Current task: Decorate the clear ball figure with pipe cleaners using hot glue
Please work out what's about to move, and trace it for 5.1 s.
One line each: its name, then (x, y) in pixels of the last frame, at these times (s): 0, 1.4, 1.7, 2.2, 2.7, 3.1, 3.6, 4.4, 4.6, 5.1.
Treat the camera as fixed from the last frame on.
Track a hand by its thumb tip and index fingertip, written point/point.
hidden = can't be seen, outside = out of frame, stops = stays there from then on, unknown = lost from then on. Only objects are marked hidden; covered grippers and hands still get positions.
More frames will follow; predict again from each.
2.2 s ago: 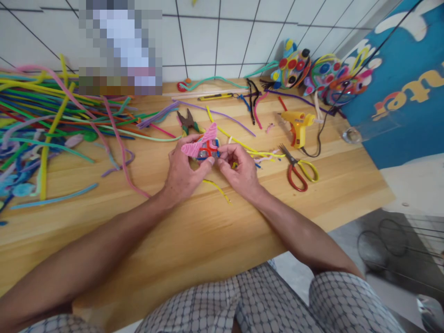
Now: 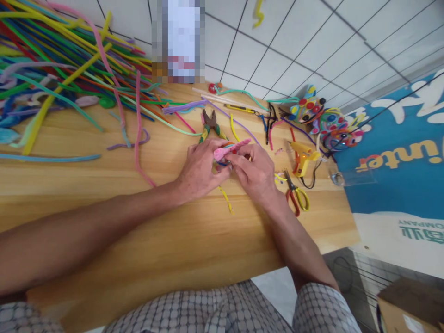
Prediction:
right hand: (232, 160)/(221, 159) (235, 159)/(224, 157) (232, 162)/(226, 158) (232, 161)/(228, 158) (233, 160)/(228, 159) (233, 161)/(226, 158) (238, 161)/(232, 157) (237, 162)/(225, 157) stops

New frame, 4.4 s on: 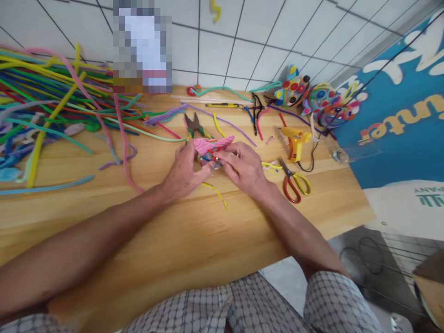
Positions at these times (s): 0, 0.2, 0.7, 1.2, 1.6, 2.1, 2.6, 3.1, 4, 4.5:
right hand: (223, 159)/(211, 156) (223, 159)/(211, 156) (222, 159)/(209, 156) (222, 159)/(209, 156) (221, 159)/(209, 155) (236, 153)/(229, 145) (224, 161)/(213, 150) (219, 161)/(212, 150) (216, 161)/(211, 154) (217, 162)/(210, 155)

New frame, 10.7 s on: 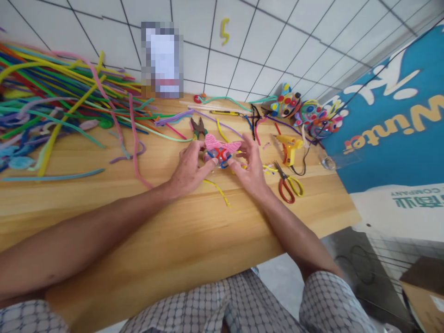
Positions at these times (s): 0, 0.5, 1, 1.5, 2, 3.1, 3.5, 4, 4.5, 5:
short pink pipe cleaner piece: (266, 145) (266, 145) (266, 145) (266, 145) (266, 145) (266, 145) (266, 146) (235, 198) (238, 198) (240, 184)
left hand: (214, 160)/(210, 149) (214, 158)/(210, 147) (217, 159)/(209, 146) (215, 157)/(207, 144) (200, 147)/(197, 132) (236, 228)/(219, 233) (237, 222)/(221, 229) (232, 199)/(228, 201) (234, 200)/(226, 211) (232, 190)/(222, 204)
right hand: (227, 160)/(240, 132) (222, 161)/(234, 137) (246, 149)/(248, 146) (314, 142)/(283, 143) (307, 139)/(298, 139) (273, 150)/(271, 154) (268, 148)/(266, 152) (235, 197)/(243, 202) (240, 198)/(244, 198) (244, 173)/(248, 179)

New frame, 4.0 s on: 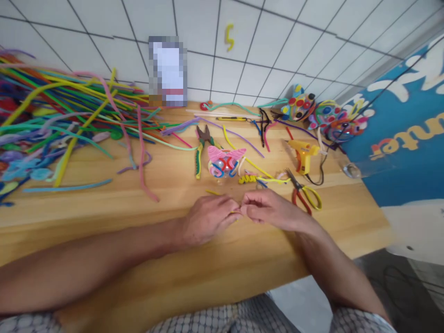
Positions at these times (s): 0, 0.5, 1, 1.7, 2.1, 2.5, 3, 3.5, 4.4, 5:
short pink pipe cleaner piece: (240, 211) (243, 212) (246, 196) (237, 200) (240, 195) (235, 198) (234, 191) (236, 193) (232, 190) (227, 187)
left hand: (237, 213)/(233, 213) (239, 214)/(230, 225) (237, 203)/(226, 218) (239, 202)/(234, 209) (238, 198)/(232, 205) (235, 200)/(232, 207) (232, 195)/(226, 204) (236, 196)/(237, 201) (230, 188)/(227, 194) (232, 184)/(224, 189)
right hand: (240, 211)/(249, 216) (245, 213)/(250, 212) (250, 184)/(255, 190) (236, 195)/(239, 201) (243, 189)/(246, 186) (234, 195)/(236, 199) (239, 189)/(239, 192) (233, 194)/(234, 191) (233, 192)/(235, 193) (224, 198)/(229, 195)

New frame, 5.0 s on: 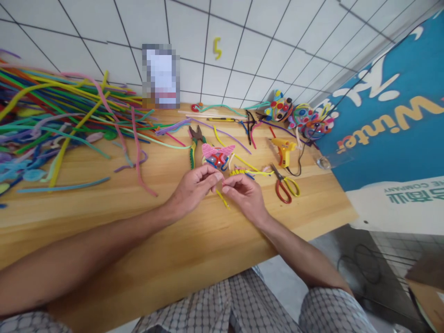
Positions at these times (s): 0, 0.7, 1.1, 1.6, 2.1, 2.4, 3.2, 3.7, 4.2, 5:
short pink pipe cleaner piece: (221, 178) (215, 170) (213, 167) (213, 168) (214, 164) (214, 164) (214, 166) (213, 167) (214, 168) (226, 192)
left hand: (225, 176)/(218, 181) (213, 159)/(207, 172) (206, 162)/(204, 144) (211, 168)/(210, 154) (212, 168)/(210, 154) (211, 168)/(211, 155) (211, 165)/(209, 155) (211, 164)/(209, 155) (205, 158)/(198, 144) (223, 193)/(222, 197)
right hand: (219, 188)/(223, 186) (219, 182)/(216, 183) (217, 175)/(211, 175) (216, 176)/(211, 177) (217, 172)/(214, 174) (217, 172)/(215, 174) (217, 171)/(215, 175) (217, 172)/(215, 175) (220, 176)/(217, 178) (264, 191)/(264, 184)

